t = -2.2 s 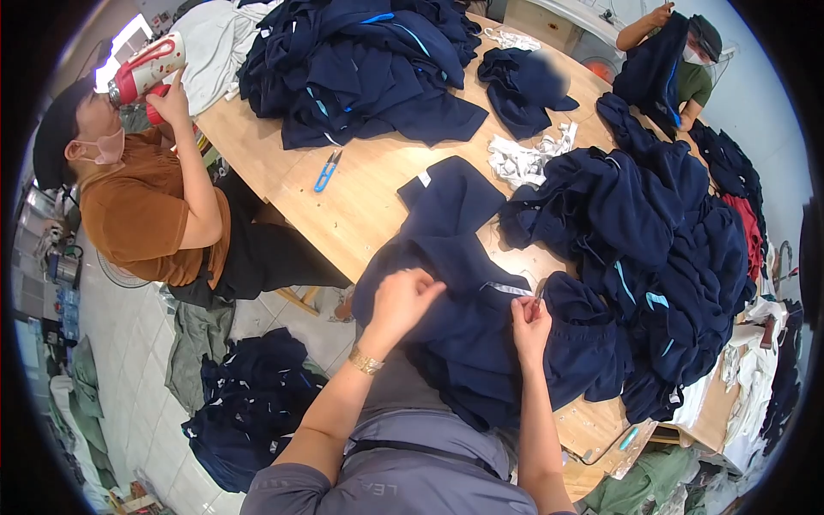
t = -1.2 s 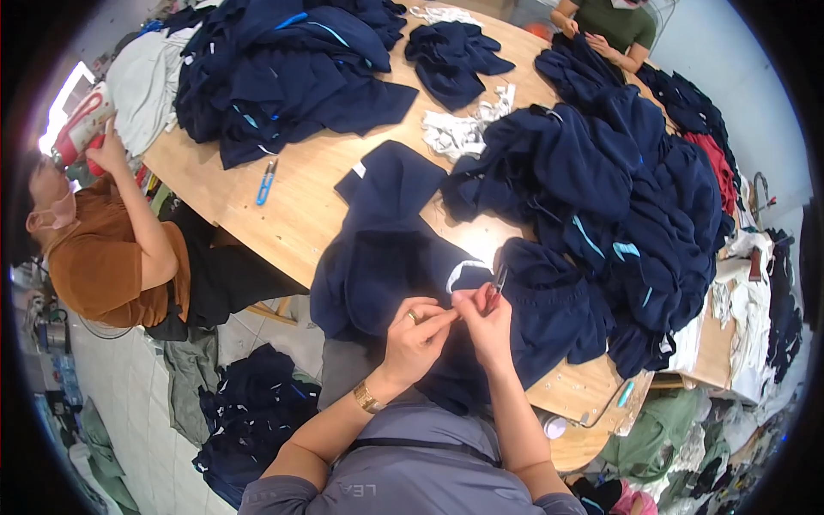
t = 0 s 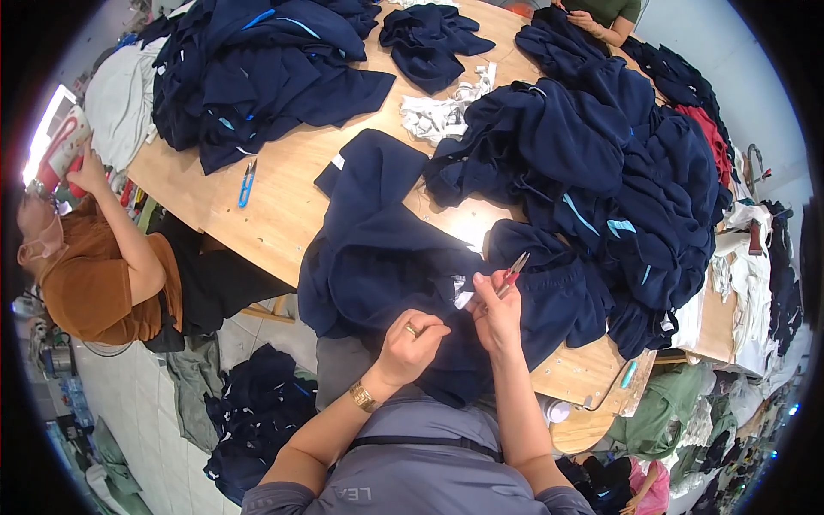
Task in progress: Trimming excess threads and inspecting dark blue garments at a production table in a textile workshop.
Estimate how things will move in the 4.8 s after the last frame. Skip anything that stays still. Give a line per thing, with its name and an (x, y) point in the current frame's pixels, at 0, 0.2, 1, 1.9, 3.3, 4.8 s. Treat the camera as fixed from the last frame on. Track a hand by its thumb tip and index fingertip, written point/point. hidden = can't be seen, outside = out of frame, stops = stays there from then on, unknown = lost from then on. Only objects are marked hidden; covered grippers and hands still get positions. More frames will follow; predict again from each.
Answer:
navy garment with white label: (386, 264) (384, 261) (417, 290) (409, 303) (448, 290) (436, 290)
red thread snips: (511, 274) (518, 273) hidden (564, 311) (567, 314) (451, 319)
left hand: (438, 330)/(443, 329) (444, 317)/(443, 311) (395, 161)/(390, 157) (314, 216)/(313, 183) (459, 338)/(458, 333) (393, 296)/(422, 297)
right hand: (478, 275)/(495, 284) (485, 276)/(504, 285) (581, 272)/(589, 279) (527, 277)/(543, 296) (529, 309)/(549, 318) (451, 313)/(461, 308)

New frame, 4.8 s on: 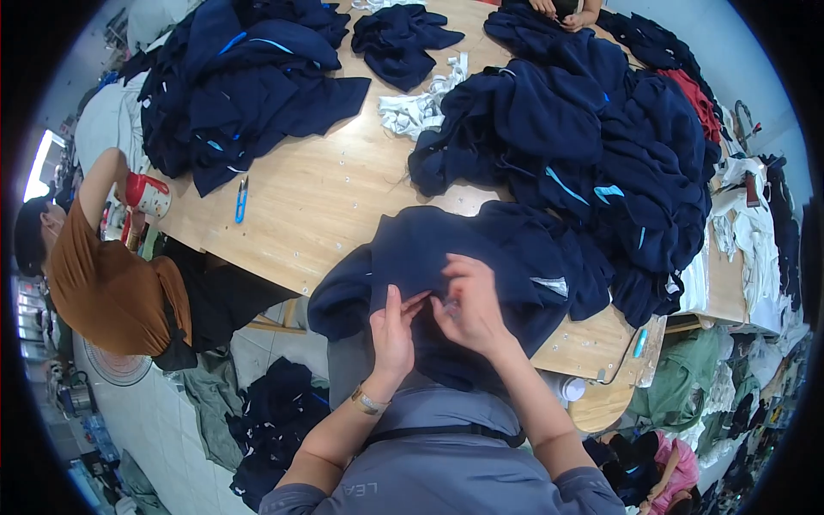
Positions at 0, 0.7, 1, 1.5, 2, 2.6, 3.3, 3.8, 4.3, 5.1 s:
navy garment with white label: (431, 277) (434, 295) (424, 297) (425, 293) (427, 295) (418, 289) (426, 281) stops
red thread snips: (449, 304) (508, 221) (490, 223) (465, 272) (453, 273) (519, 244) (487, 282) (469, 288) (465, 284) (464, 283)
left hand: (390, 287)/(419, 286) (362, 269)/(361, 255) (434, 264)/(436, 255) (412, 252)/(417, 242) (420, 257)/(423, 235) (341, 201)/(340, 188) (433, 276)/(438, 265) (428, 273)/(429, 263) (434, 275)/(435, 265) (436, 276)/(438, 267)
right hand: (448, 298)/(457, 291) (468, 240)/(493, 238) (449, 251)/(475, 247) (458, 275)/(474, 270) (443, 287)/(470, 278) (492, 260)/(507, 268) (477, 289)/(491, 301) (458, 297)/(481, 301) stops

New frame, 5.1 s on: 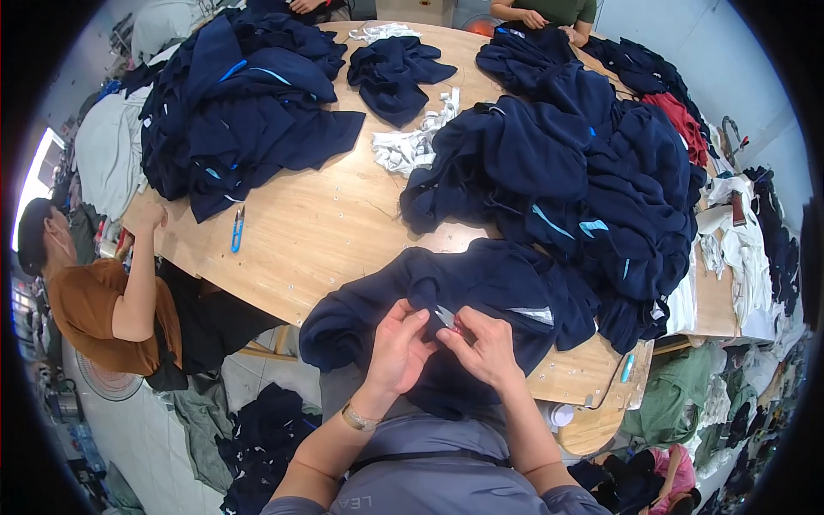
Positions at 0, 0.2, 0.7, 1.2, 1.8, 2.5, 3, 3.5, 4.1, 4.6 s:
navy garment with white label: (412, 312) (412, 312) (410, 313) (413, 327) (330, 204) (434, 293) (424, 285) (436, 359) (316, 133) (275, 182)
red thread snips: (449, 319) (449, 319) (452, 321) (466, 317) (683, 110) (583, 297) (564, 292) (485, 332) hidden hidden
left hand: (423, 313)/(425, 304) (424, 315)/(426, 307) (423, 315)/(423, 306) (333, 332)/(323, 318) (127, 341)/(110, 334) (362, 343)/(342, 329) (370, 306)/(355, 296) (406, 390)/(402, 370) (238, 56)/(207, 43) (368, 171)/(363, 162)
right hand: (438, 335)/(465, 334) (437, 334)/(462, 334) (439, 333)/(462, 333) (431, 322)/(459, 315) (615, 84)/(633, 81) (563, 308)/(573, 299) (543, 305)/(556, 296) (435, 375)/(465, 347) (539, 270)/(558, 273) (504, 280)/(523, 277)

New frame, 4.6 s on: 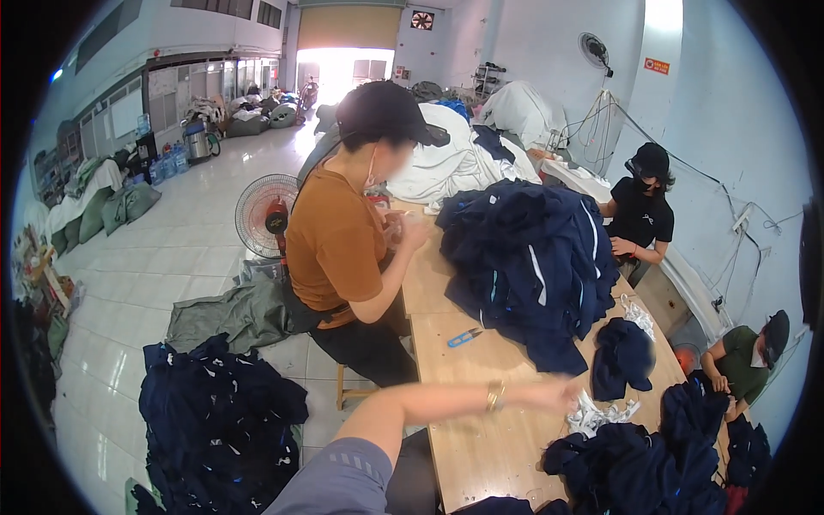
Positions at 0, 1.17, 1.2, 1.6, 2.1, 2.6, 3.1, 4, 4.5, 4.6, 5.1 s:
navy garment with drawstring: (509, 507) (502, 485) (502, 485) (498, 474) (540, 479) (504, 487) (507, 475) (505, 475) (506, 476) stops
red thread snips: hidden hidden hidden (547, 482) outside outside (529, 505) outside outside outside outside
left hand: (573, 410)/(574, 402) (499, 460)/(507, 442) (484, 467)/(491, 446) (477, 450)/(482, 441) (503, 440)/(503, 430) (456, 498)/(456, 493) (487, 486)/(483, 503) (491, 490)/(485, 498) outside/(460, 505) outside (504, 459)/(527, 482)
right hand: outside outside (563, 512)/outside (526, 484)/(542, 483) outside outside (517, 497)/(531, 508) outside outside outside outside

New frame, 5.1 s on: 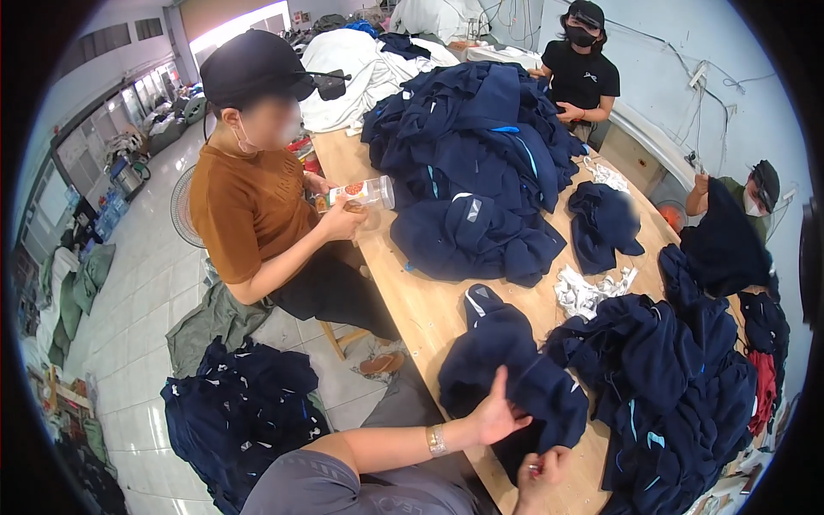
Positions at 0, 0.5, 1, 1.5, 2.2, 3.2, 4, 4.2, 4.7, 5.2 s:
navy garment with drawstring: (512, 380) (520, 380) (506, 379) (505, 380) (526, 394) (529, 403) stops
red thread snips: (536, 467) (530, 469) (545, 458) (561, 445) (545, 469) (545, 457) (524, 441) (523, 442) (544, 462) (565, 463)
left hand: (501, 369)/(533, 388) (534, 399)/(535, 384) (540, 390)/(537, 416) (491, 478)/(486, 461) (511, 394)/(530, 420) (514, 403)/(526, 417) (512, 414)/(487, 440) (511, 415)/(486, 442) (521, 408)/(524, 419) (520, 409)/(529, 421)
right hand: (541, 460)/(544, 463) (533, 457)/(538, 461) (538, 436)/(545, 452) (573, 422)/(569, 432) (538, 446)/(536, 469) (534, 452)/(544, 445) (514, 444)/(531, 447) (514, 445)/(530, 447) (532, 444)/(538, 449) (554, 451)/(549, 451)

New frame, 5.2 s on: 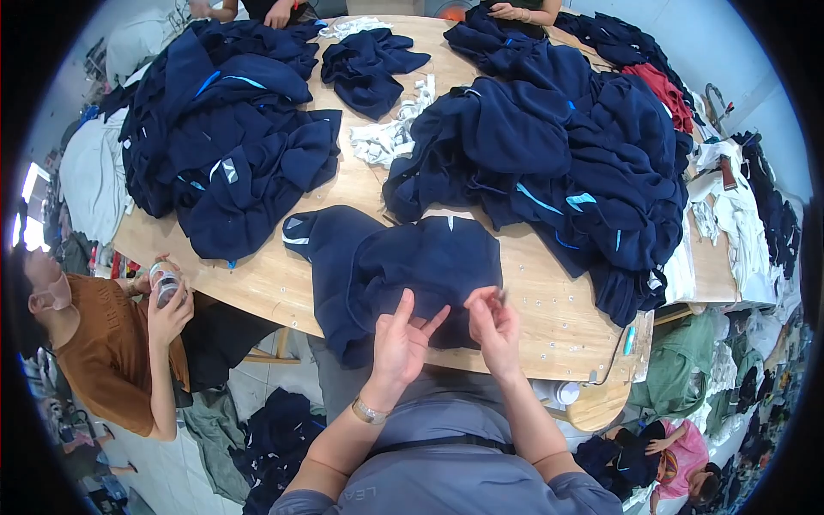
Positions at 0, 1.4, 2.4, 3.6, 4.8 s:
red thread snips: (497, 301) (454, 309) (508, 289) (436, 310) (464, 303)
left hand: (402, 293)/(420, 296) (416, 299)/(417, 291) (368, 296)/(391, 297) (391, 298)/(405, 292) (387, 307)/(407, 296)
right hand: (474, 300)/(470, 303) (449, 316)/(467, 314) (494, 298)/(511, 295) (429, 323)/(454, 317) (435, 307)/(458, 298)

